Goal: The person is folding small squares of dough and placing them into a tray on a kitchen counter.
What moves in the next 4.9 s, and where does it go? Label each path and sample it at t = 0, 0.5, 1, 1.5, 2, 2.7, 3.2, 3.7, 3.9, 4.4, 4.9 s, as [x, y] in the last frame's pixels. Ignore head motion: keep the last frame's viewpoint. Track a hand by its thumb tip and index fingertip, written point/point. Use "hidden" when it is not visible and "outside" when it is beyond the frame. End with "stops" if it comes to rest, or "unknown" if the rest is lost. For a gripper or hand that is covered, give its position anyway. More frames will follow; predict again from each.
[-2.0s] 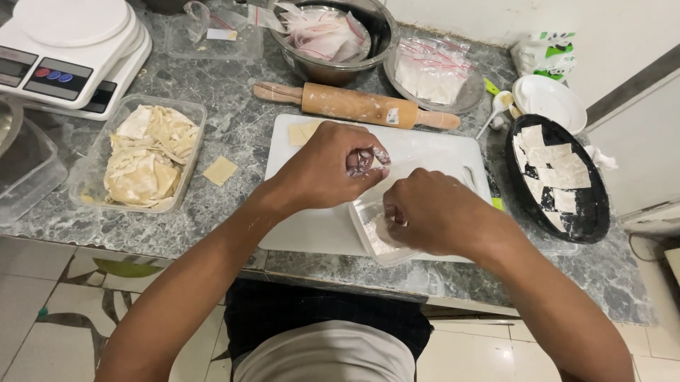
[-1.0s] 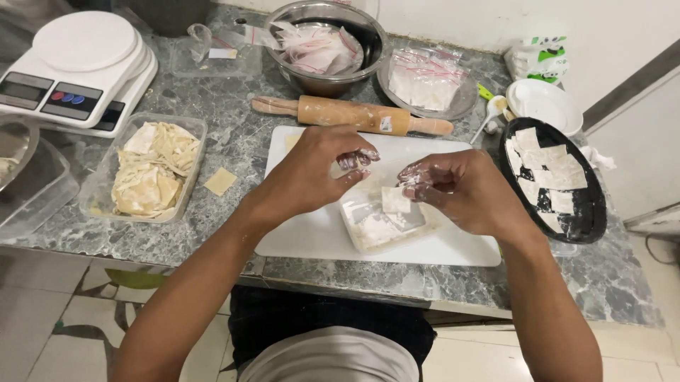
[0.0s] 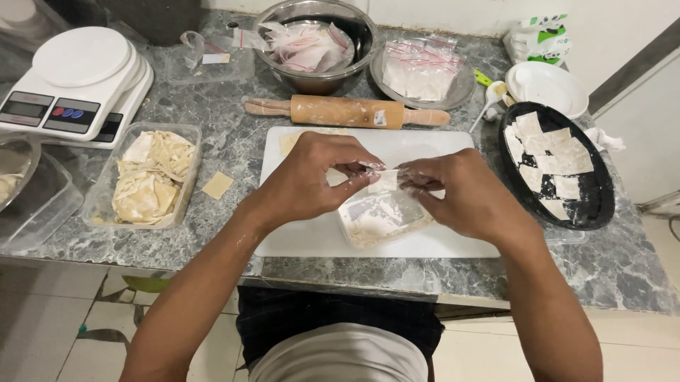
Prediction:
left hand: [372, 177]/[384, 171] [375, 184]/[386, 172] [383, 183]/[386, 184] [376, 189]/[385, 181] [379, 184]/[380, 184] [379, 176]/[390, 151] [368, 179]/[381, 137] [370, 185]/[382, 169] [372, 185]/[382, 171] [374, 188]/[386, 174] [377, 181]/[383, 177]
right hand: [412, 193]/[398, 174] [399, 192]/[397, 182] [397, 189]/[392, 183] [408, 192]/[394, 187] [410, 190]/[394, 187] [396, 183]/[394, 175] [404, 208]/[394, 155] [403, 193]/[399, 181] [401, 185]/[395, 177] [395, 198]/[393, 183] [401, 194]/[395, 181]

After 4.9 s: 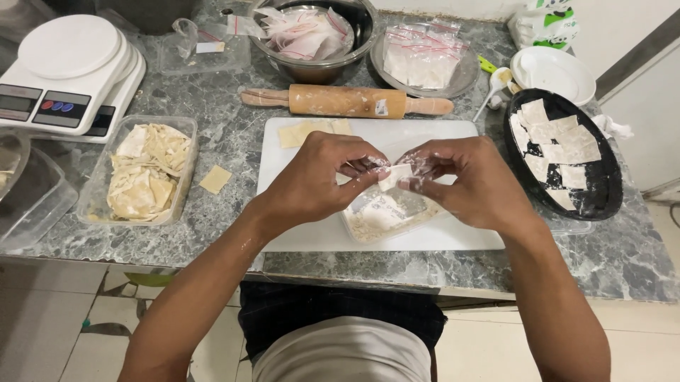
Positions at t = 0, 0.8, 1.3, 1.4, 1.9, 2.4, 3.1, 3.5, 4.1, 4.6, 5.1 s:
flour-dusted dough square: [394, 176] [395, 174] [395, 178] [398, 176] [475, 138] [594, 171] [591, 175] stops
left hand: [380, 173]/[386, 168] [380, 169]/[386, 168] [384, 172]/[386, 174] [385, 172]/[384, 173] [379, 172]/[381, 169] [383, 174]/[380, 166] [329, 114]/[338, 101] [282, 117]/[318, 93] [303, 143]/[305, 127] [311, 143]/[312, 108] [320, 145]/[324, 94]
right hand: [405, 185]/[399, 172] [403, 181]/[395, 170] [406, 172]/[395, 172] [402, 175]/[395, 169] [482, 139]/[477, 130] [603, 165]/[616, 169] [437, 121]/[433, 111] [439, 134]/[430, 129] [455, 104]/[461, 108] [448, 107]/[456, 114] [442, 112]/[452, 121]

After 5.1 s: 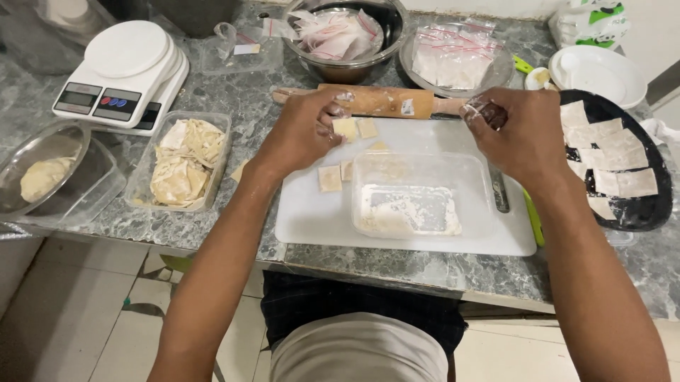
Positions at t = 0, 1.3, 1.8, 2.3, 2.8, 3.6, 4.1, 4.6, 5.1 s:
pale yellow dough square: [345, 128] [382, 206] [392, 209] [390, 193] [399, 172] [400, 161] [403, 170] [413, 170] [413, 168]
left hand: [344, 143]/[350, 93] [393, 156]/[402, 142] [396, 160]/[407, 144] [400, 163]/[405, 142] [403, 183]/[411, 157] [397, 170]/[408, 176] [406, 184]/[413, 146] [405, 171]/[406, 170] [404, 184]/[407, 169]
right hand: [468, 113]/[478, 122] [406, 198]/[393, 193] [411, 206]/[408, 202] [417, 195]/[405, 190] [419, 181]/[421, 178] [426, 162]/[410, 180] [416, 192]/[415, 187] [421, 177]/[420, 176] [414, 183]/[420, 186]

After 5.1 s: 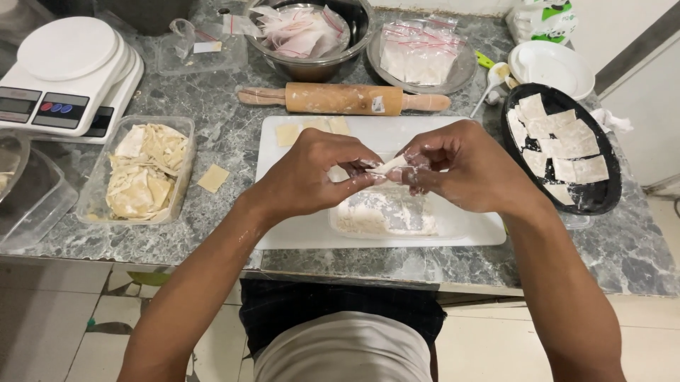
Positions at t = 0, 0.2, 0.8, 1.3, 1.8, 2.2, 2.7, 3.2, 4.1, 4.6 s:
pale yellow dough square: [390, 168] [391, 175] [387, 195] [384, 215] [389, 216] [388, 203] [394, 223] [395, 228] [387, 182] [390, 173]
left hand: [380, 182]/[382, 166] [384, 179]/[387, 174] [379, 170]/[385, 170] [379, 175]/[383, 170] [380, 174]/[385, 169] [381, 174]/[388, 164] [374, 166]/[392, 134] [377, 166]/[392, 134] [381, 183]/[390, 165] [382, 179]/[386, 172]
right hand: [390, 180]/[396, 183] [395, 185]/[394, 183] [402, 200]/[388, 190] [393, 210]/[380, 202] [397, 213]/[382, 195] [395, 189]/[384, 184] [400, 211]/[387, 215] [400, 225]/[390, 223] [394, 186]/[389, 184] [395, 176]/[392, 179]

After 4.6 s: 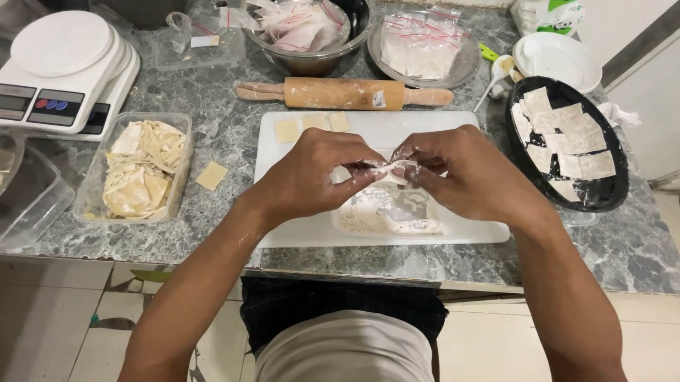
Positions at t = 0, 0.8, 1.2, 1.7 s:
left hand: [384, 176]/[387, 168] [380, 176]/[382, 176] [382, 176]/[384, 175] [381, 167]/[377, 180]
right hand: [396, 173]/[393, 175] [402, 184]/[384, 173] [399, 190]/[384, 174] [385, 184]/[387, 180]

